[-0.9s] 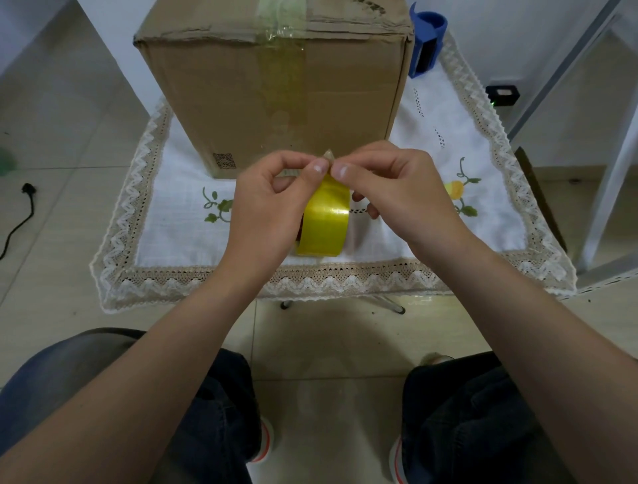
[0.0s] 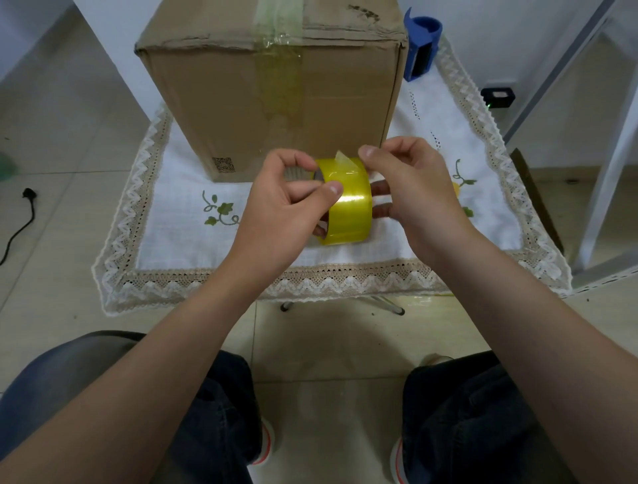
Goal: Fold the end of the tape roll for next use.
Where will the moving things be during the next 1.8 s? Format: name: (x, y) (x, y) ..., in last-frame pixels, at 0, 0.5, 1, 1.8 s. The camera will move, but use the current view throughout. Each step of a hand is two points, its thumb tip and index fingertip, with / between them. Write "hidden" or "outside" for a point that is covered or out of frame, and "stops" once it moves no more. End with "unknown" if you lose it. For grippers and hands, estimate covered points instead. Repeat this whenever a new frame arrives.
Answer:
yellow tape roll: (345, 201) (348, 198) (347, 216) (401, 158)
left hand: (334, 184)/(315, 172) (334, 194)/(304, 190) (337, 190)/(313, 207) (335, 151)/(341, 174)
right hand: (360, 151)/(374, 154) (329, 176)/(329, 193) (337, 161)/(334, 208) (402, 170)/(392, 160)

